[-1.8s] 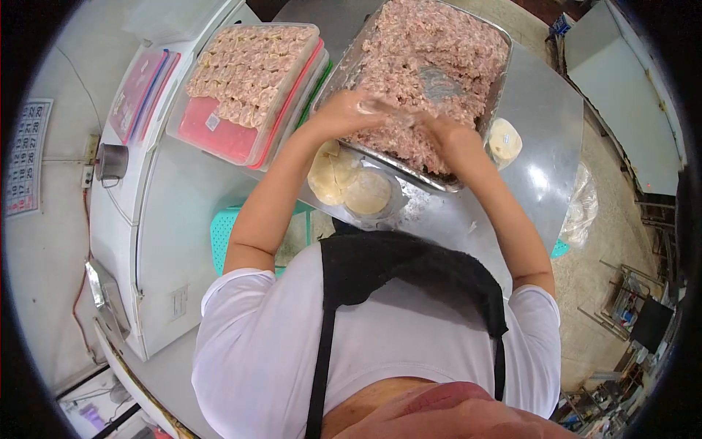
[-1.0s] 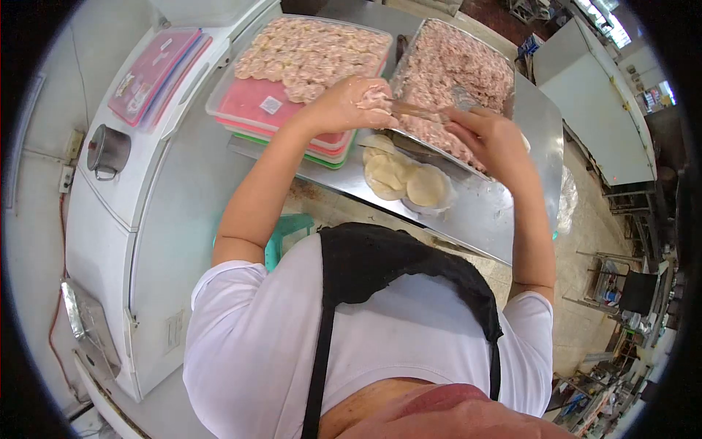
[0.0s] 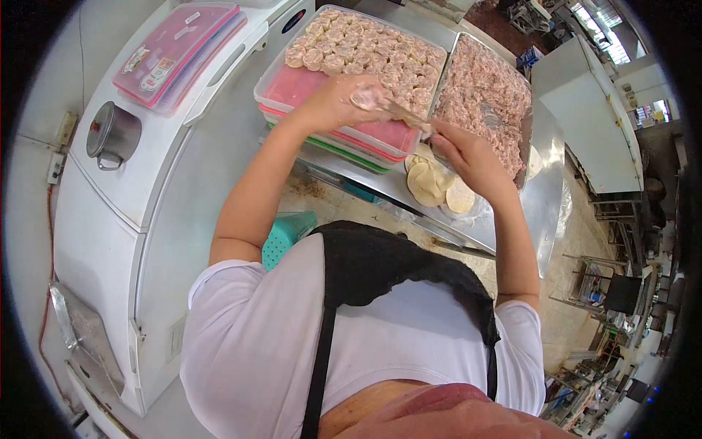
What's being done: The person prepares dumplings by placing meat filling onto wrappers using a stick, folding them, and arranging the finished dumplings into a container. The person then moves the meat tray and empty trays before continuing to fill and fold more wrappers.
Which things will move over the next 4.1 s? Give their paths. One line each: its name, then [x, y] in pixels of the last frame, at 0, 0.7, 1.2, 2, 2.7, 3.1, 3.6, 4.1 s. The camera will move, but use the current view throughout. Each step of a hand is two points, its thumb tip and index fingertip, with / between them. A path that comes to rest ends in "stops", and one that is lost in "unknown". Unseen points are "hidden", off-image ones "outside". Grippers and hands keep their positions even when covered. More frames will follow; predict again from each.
flat spreading stick: [411, 119] [490, 180] [507, 158] [509, 146] [480, 160] [475, 125] [481, 131] [514, 138]
meat dumpling in round wrapper: [367, 99] [345, 88] stops
meat dumpling in round wrapper: hidden hidden hidden hidden [477, 192] [470, 179] [466, 169] [480, 126]
left hand: [382, 119]/[383, 85] [351, 89]/[348, 45] [449, 170]/[450, 159] [485, 196]/[483, 190] [480, 179]/[476, 177] [471, 168]/[473, 167] [468, 162]/[470, 158] [463, 96]/[479, 99]
right hand: [438, 137]/[434, 123] [495, 193]/[486, 192] [524, 163]/[526, 173] [519, 154]/[518, 155] [490, 155]/[489, 162] [484, 130]/[484, 130] [488, 139]/[484, 148] [527, 146]/[523, 139]

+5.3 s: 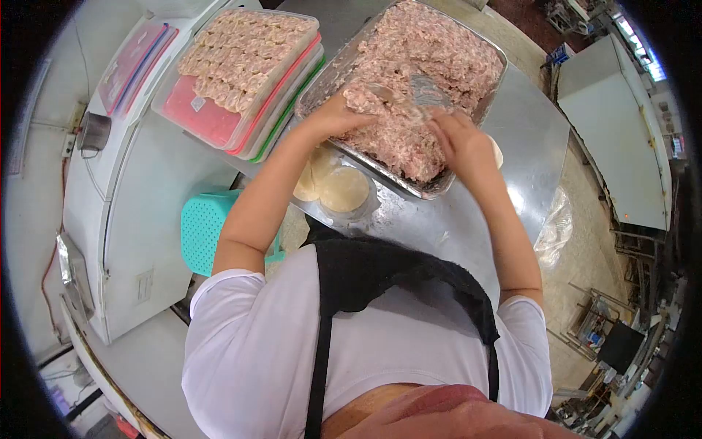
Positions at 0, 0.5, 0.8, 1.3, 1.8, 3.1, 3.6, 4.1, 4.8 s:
flat spreading stick: [406, 103] [422, 127] [414, 116] [422, 127] [421, 119] [380, 167] [416, 177] [473, 172] [430, 90]
meat dumpling in round wrapper: [363, 99] [371, 108] [367, 106] [384, 102] [384, 115] [186, 83] [195, 83] stops
left hand: [380, 113]/[376, 93] [381, 135]/[391, 106] [383, 124]/[377, 104] [400, 121]/[389, 47] [398, 134]/[399, 107] [183, 88]/[176, 62] [183, 86]/[182, 57] [372, 60]/[390, 46] [349, 199]/[357, 182]
right hand: [427, 130]/[425, 116] [445, 147]/[439, 133] [441, 135]/[439, 122] [446, 136]/[437, 144] [448, 134]/[446, 120] [376, 171]/[377, 164] [411, 187]/[415, 175] [482, 193]/[468, 194] [434, 90]/[444, 98]

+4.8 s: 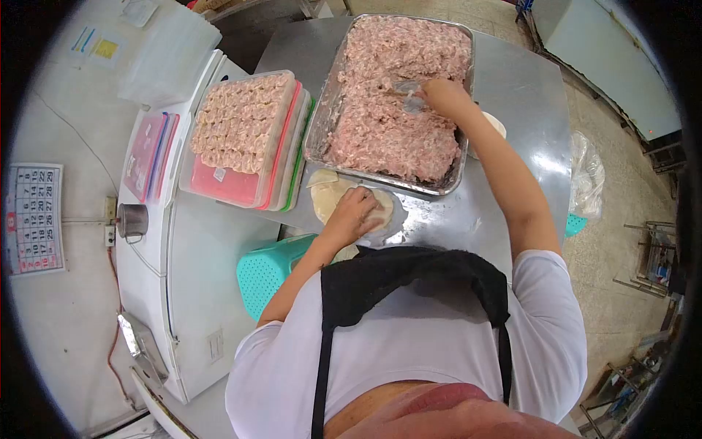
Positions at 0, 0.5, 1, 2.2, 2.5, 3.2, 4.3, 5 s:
flat spreading stick: [412, 92] [369, 147] [378, 115] [373, 169] [365, 143] [394, 111] [419, 130] [257, 175]
meat dumpling in round wrapper: [375, 207] [345, 191] [329, 115] [296, 160] [309, 151] [349, 111] [345, 144] [242, 171]
left hand: [376, 217]/[379, 200] [346, 183]/[349, 182] [313, 108]/[323, 95] [252, 159]/[285, 138] [269, 144]/[301, 130] [333, 103]/[346, 86] [368, 155]/[360, 119] [256, 188]/[252, 165]
right hand: [415, 91]/[429, 94] [379, 150]/[393, 150] [389, 122]/[390, 139] [378, 170]/[394, 171] [375, 149]/[382, 157] [425, 132]/[422, 122] [450, 143]/[450, 138] [284, 188]/[286, 168]

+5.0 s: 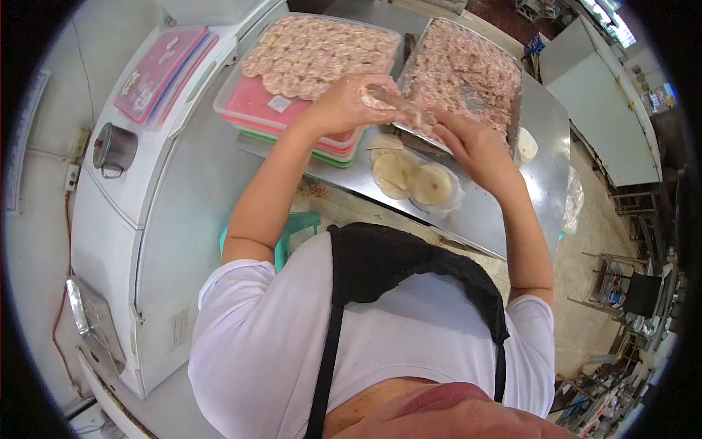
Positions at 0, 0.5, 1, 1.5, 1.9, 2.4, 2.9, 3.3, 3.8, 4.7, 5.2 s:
flat spreading stick: [404, 106] [472, 158] [493, 130] [511, 135] [502, 131] [501, 116] [482, 115] [476, 136] [476, 124] [479, 121] [473, 132]
meat dumpling in round wrapper: [375, 97] [247, 80] [258, 80] stops
meat dumpling in round wrapper: hidden hidden hidden hidden hidden [456, 180] [444, 181] [448, 144] [428, 90] [425, 92] [439, 111]
left hand: [396, 119]/[393, 95] [254, 85]/[244, 56] [276, 89]/[273, 51] [446, 186]/[448, 178] [441, 184]/[443, 177] [460, 105]/[468, 100] [438, 183]/[439, 177] [444, 134]/[443, 137] [428, 86]/[426, 83] [394, 69]/[418, 72] [417, 88]/[434, 90]
right hand: [446, 128]/[443, 111] [481, 172]/[475, 168] [509, 143]/[509, 140] [520, 141]/[520, 143] [515, 144]/[513, 145] [507, 124]/[508, 128] [495, 123]/[499, 126] [486, 140]/[488, 148] [484, 128]/[486, 134] [497, 135]/[498, 138] [485, 136]/[484, 153]

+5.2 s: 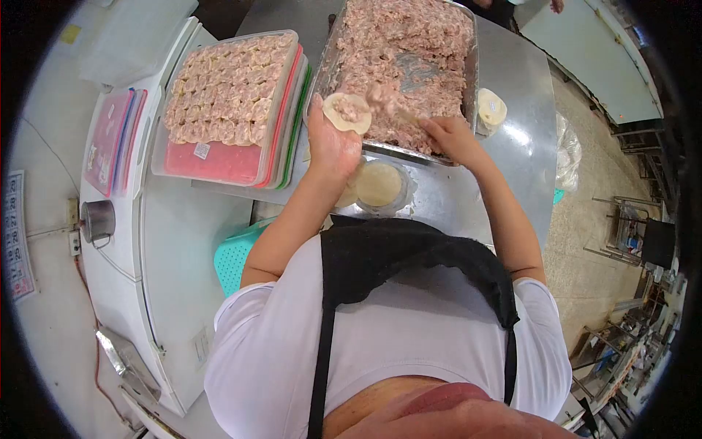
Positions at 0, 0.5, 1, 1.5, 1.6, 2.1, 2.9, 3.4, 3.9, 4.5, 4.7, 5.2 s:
flat spreading stick: [408, 115] [409, 89] [459, 77] [430, 105] [426, 97] [458, 85] [347, 125] [409, 143] [398, 155] [477, 125] [501, 121] [530, 128]
meat dumpling in round wrapper: [347, 112] [370, 83] [400, 71] [408, 102] [398, 97] [391, 96] [312, 117] [159, 143] [167, 139] [168, 133] stops
left hand: [315, 93]/[343, 84] [325, 59]/[365, 52] [387, 48]/[394, 42] [425, 112]/[432, 91] [414, 108]/[414, 93] [415, 107]/[408, 77] [337, 138]/[337, 104] [161, 150]/[147, 134] [164, 147]/[157, 128] [137, 153]/[153, 146] [139, 129]/[160, 112] [169, 110]/[179, 97]
right hand: [422, 118]/[429, 136] [446, 108]/[444, 97] [483, 97]/[474, 92] [462, 112]/[449, 107] [458, 102]/[447, 95] [488, 100]/[485, 98] [389, 146]/[388, 126] [414, 172]/[408, 167] [397, 174]/[394, 166] [480, 150]/[469, 140] [507, 150]/[494, 142] [536, 153]/[523, 146]

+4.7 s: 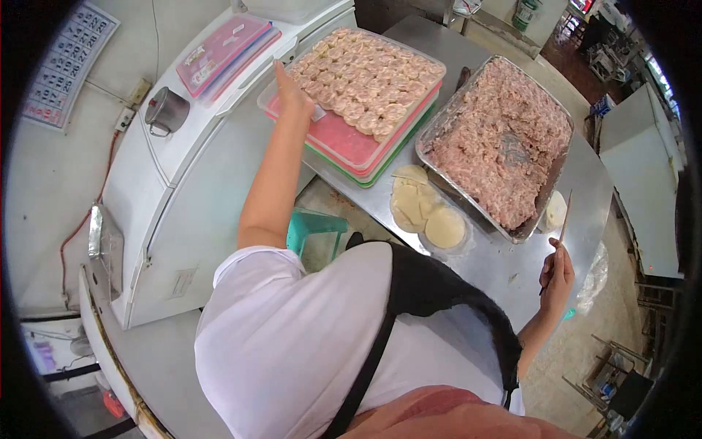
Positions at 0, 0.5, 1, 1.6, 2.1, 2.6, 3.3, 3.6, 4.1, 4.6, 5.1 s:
flat spreading stick: [565, 222] [581, 239] [573, 223] [558, 157] [564, 114] [549, 138] [530, 85] [525, 88] [484, 131] [500, 169] [569, 103]
left hand: [276, 56]/[296, 57] [325, 59]/[331, 56] [356, 79]/[366, 77] [455, 142]/[432, 99] [476, 141]/[466, 107] [473, 137]/[463, 110] [469, 130]/[459, 106] [467, 130]/[457, 104] [460, 126]/[453, 102] [467, 130]/[460, 106] [463, 127]/[458, 107]
right hand: [561, 245]/[552, 236] [577, 260]/[568, 251] [572, 245]/[564, 236] [564, 168]/[563, 154] [576, 115]/[583, 124] [551, 131]/[555, 143] [539, 84]/[547, 90] [528, 87]/[537, 94] [488, 132]/[498, 141] [504, 170]/[513, 175] [578, 103]/[585, 108]

